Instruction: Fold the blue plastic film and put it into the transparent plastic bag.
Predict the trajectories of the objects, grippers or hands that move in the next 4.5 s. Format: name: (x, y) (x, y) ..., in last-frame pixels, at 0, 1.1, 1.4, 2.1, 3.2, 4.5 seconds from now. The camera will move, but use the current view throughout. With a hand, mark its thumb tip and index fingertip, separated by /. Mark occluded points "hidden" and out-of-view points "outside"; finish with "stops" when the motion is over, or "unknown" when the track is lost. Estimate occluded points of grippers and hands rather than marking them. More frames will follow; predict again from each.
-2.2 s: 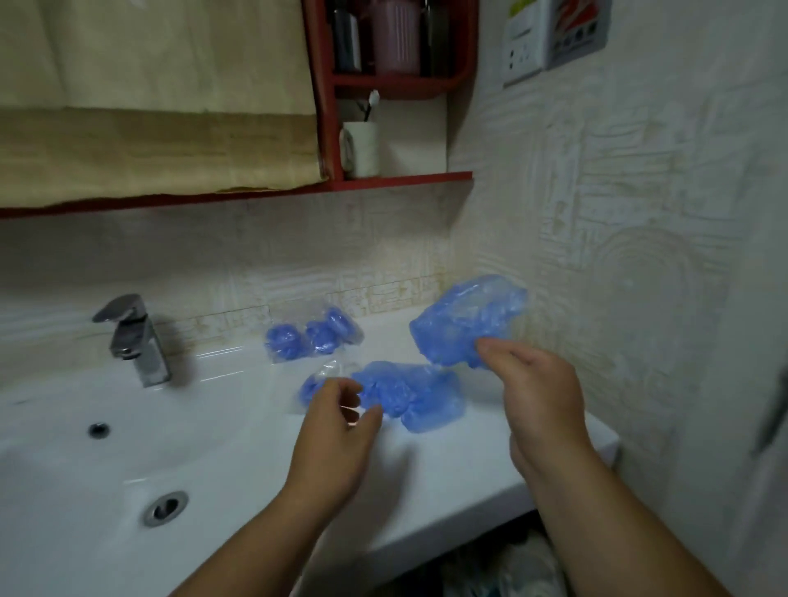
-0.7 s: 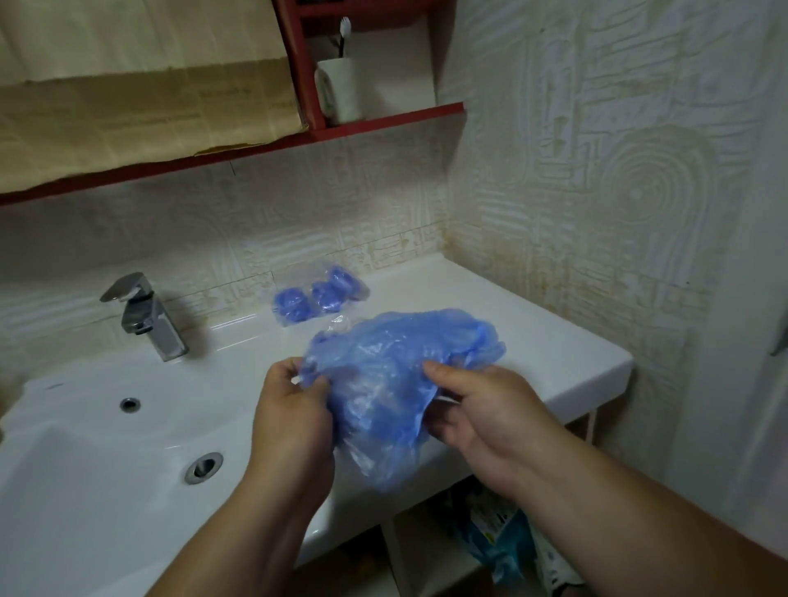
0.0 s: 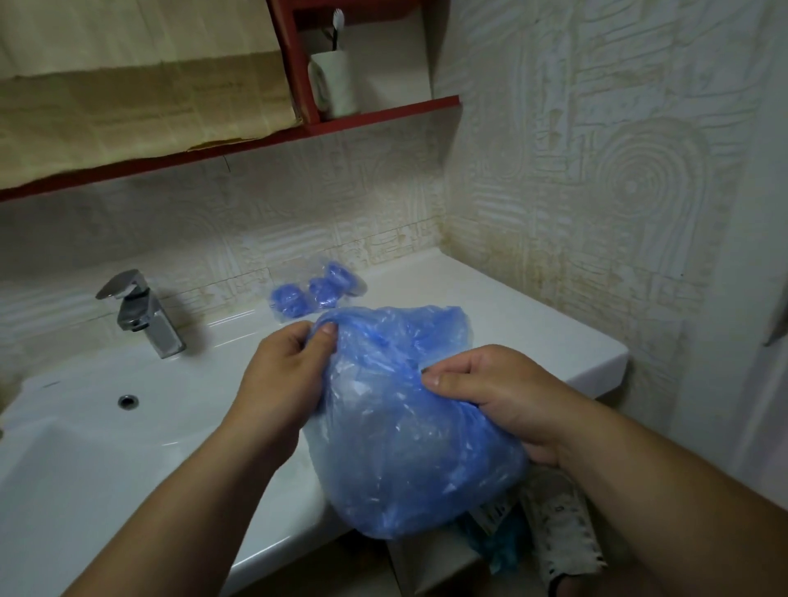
blue plastic film: (400, 431) (418, 421) (414, 419) (400, 394) (438, 376) (409, 400)
left hand: (331, 320)/(350, 341) (412, 525)/(408, 414) (387, 465)/(403, 438) (333, 398)/(334, 393) (409, 422)/(400, 370) (410, 407)/(381, 371)
right hand: (424, 384)/(416, 389) (439, 394)/(441, 388) (476, 379)/(445, 376) (441, 365)/(441, 376) (357, 419)/(350, 385) (418, 401)/(424, 358)

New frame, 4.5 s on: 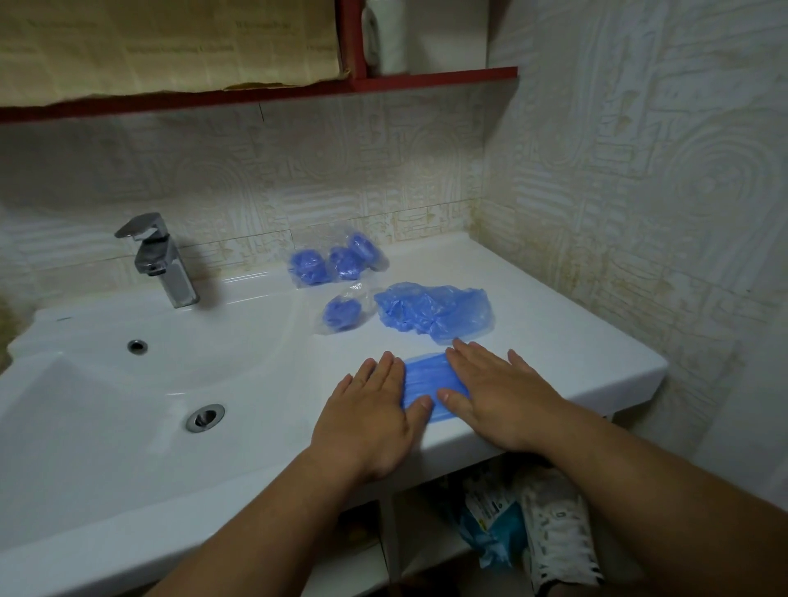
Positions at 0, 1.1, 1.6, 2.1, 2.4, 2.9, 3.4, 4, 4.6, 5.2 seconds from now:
blue plastic film: (427, 384) (434, 386) (427, 384) (440, 383) (423, 387) (424, 388) (448, 396) (435, 386) (421, 383) (463, 375)
left hand: (429, 392)/(400, 351) (384, 388)/(381, 404) (391, 360)/(379, 333) (445, 419)/(425, 360) (435, 419)/(422, 361) (416, 402)/(370, 353) (436, 418)/(442, 399) (396, 376)/(388, 384) (382, 364)/(371, 337) (439, 429)/(430, 363)
right hand: (438, 387)/(446, 344) (480, 373)/(468, 360) (479, 356)/(472, 342) (465, 337)/(463, 315) (414, 420)/(414, 362) (460, 416)/(461, 359) (479, 406)/(457, 379) (474, 367)/(468, 372) (471, 359)/(469, 365) (400, 417)/(405, 363)

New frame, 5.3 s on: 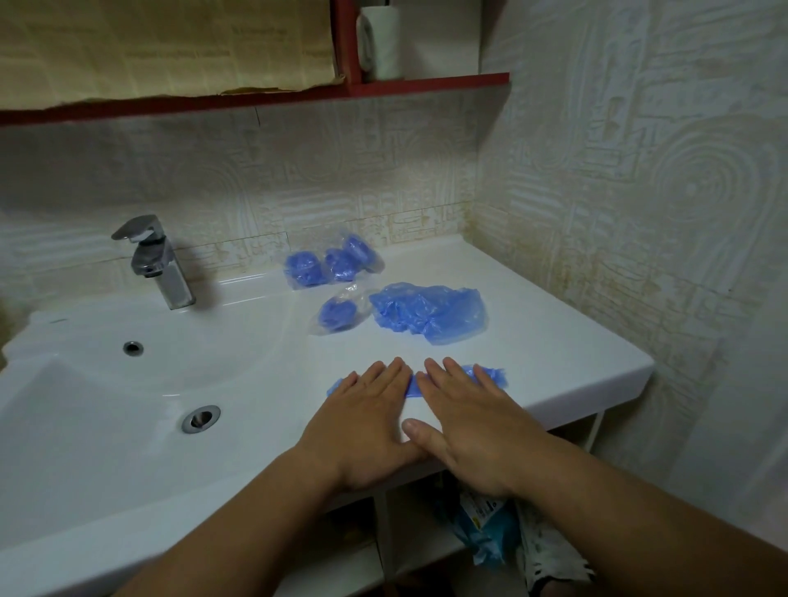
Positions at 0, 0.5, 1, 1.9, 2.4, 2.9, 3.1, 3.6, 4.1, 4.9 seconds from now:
left hand: (433, 432)/(413, 361) (428, 434)/(396, 362) (387, 381)/(395, 367) (425, 412)/(424, 388) (425, 431)/(428, 390) (403, 395)/(427, 394) (411, 386)/(426, 395) (418, 405)/(422, 378) (405, 422)/(407, 412) (412, 407)/(406, 408)
right hand: (407, 420)/(415, 364) (419, 411)/(424, 363) (437, 403)/(427, 366) (424, 457)/(409, 432) (432, 425)/(424, 420) (417, 418)/(425, 419) (417, 405)/(428, 414) (421, 429)/(411, 414) (417, 415)/(422, 426) (420, 419)/(407, 402)

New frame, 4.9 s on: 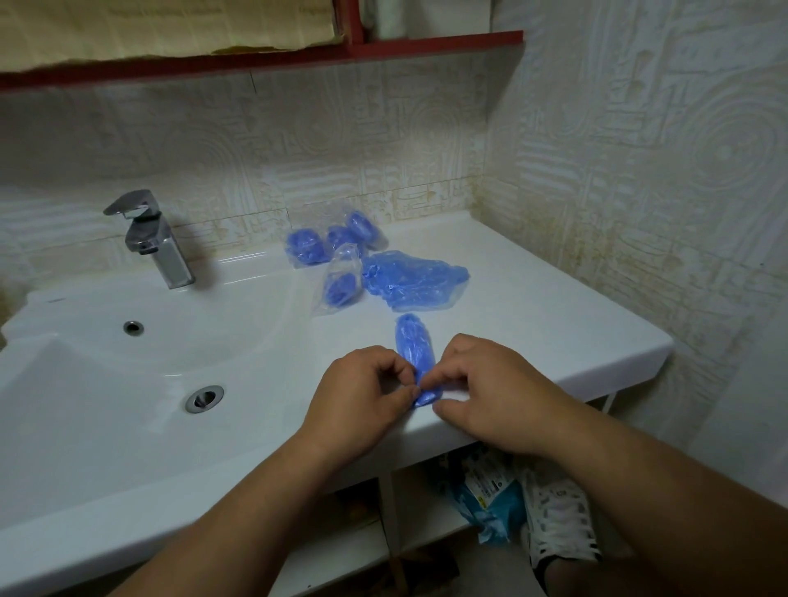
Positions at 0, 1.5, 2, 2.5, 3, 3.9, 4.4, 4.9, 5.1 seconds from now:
blue plastic film: (417, 357) (414, 364) (419, 385) (420, 389) (420, 389) (416, 388) (401, 372) (446, 339) (436, 342)
transparent plastic bag with blue contents: (342, 282) (342, 282) (342, 282) (342, 282) (342, 282) (342, 282) (345, 273) (360, 354) (365, 361)
left hand: (418, 388)/(412, 388) (426, 395)/(429, 388) (412, 392)/(414, 385) (426, 408)/(421, 398) (411, 380)/(407, 381) (409, 364)/(396, 379) (368, 316)/(347, 285) (354, 383)/(312, 363) (350, 406)/(313, 365)
right hand: (426, 399)/(412, 382) (428, 382)/(415, 385) (426, 375)/(421, 375) (421, 417)/(414, 394) (422, 382)/(426, 376) (411, 377)/(409, 369) (402, 365)/(399, 366) (449, 334)/(442, 343) (434, 340)/(424, 343)

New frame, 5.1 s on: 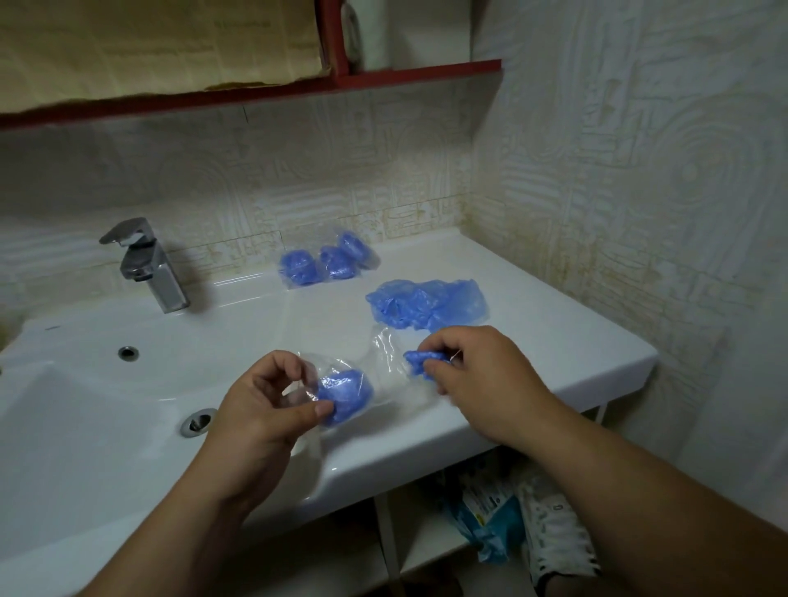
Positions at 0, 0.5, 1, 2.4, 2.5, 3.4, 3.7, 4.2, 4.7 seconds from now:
blue plastic film: (424, 361) (393, 380) (326, 351) (359, 304) stops
blue plastic film: (426, 304) (426, 304) (426, 304) (439, 308) (421, 311) (433, 357) (426, 372) (423, 383) (423, 360)
transparent plastic bag with blue contents: (350, 385) (374, 378) (331, 345) (351, 299) stops
left hand: (338, 428)/(303, 388) (392, 405)/(364, 309) (347, 317)/(308, 339) (434, 350)/(405, 330) (394, 330)/(394, 320) (381, 355)/(369, 332) (344, 314)/(353, 324) (303, 278)/(353, 300) (314, 286)/(338, 304)
right hand: (422, 359)/(413, 363) (401, 371)/(408, 378) (443, 373)/(423, 347) (482, 304)/(471, 279) (470, 313)/(470, 297) (455, 319)/(476, 299) (464, 338)/(459, 322) (445, 337)/(446, 340) (454, 336)/(476, 329)

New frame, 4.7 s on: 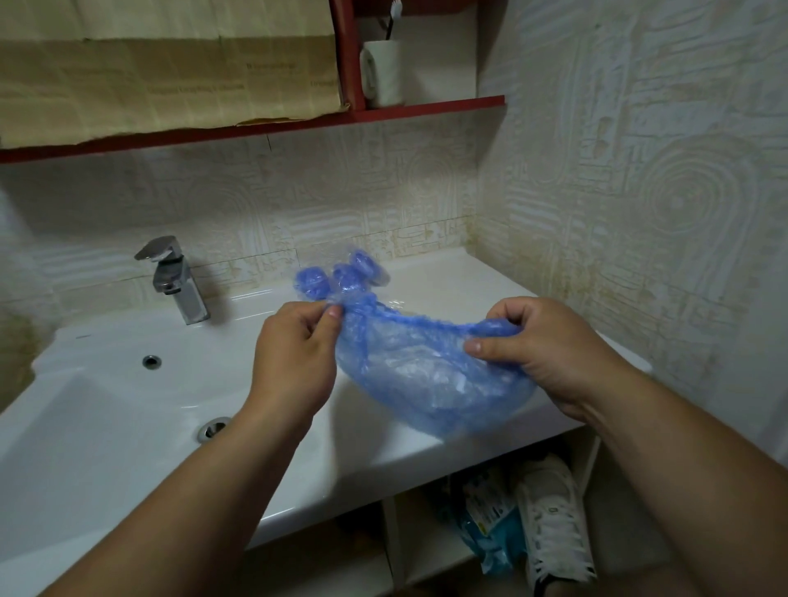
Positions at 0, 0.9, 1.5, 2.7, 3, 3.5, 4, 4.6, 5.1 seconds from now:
blue plastic film: (431, 369) (434, 393) (434, 390) (420, 380) (431, 388) (392, 380) (408, 395) (449, 394) (441, 383)
left hand: (334, 301)/(356, 318) (445, 472)/(424, 362) (401, 423)/(389, 432) (457, 409)/(458, 360) (429, 406)/(421, 366) (420, 405)/(423, 361) (406, 400)/(385, 359) (453, 438)/(436, 393) (408, 398)/(405, 402)
right hand: (459, 348)/(480, 342) (448, 391)/(429, 386) (461, 402)/(448, 386) (460, 382)/(467, 386) (473, 381)/(478, 390) (390, 387)/(389, 356) (418, 387)/(417, 353) (472, 414)/(446, 376) (476, 390)/(462, 383)

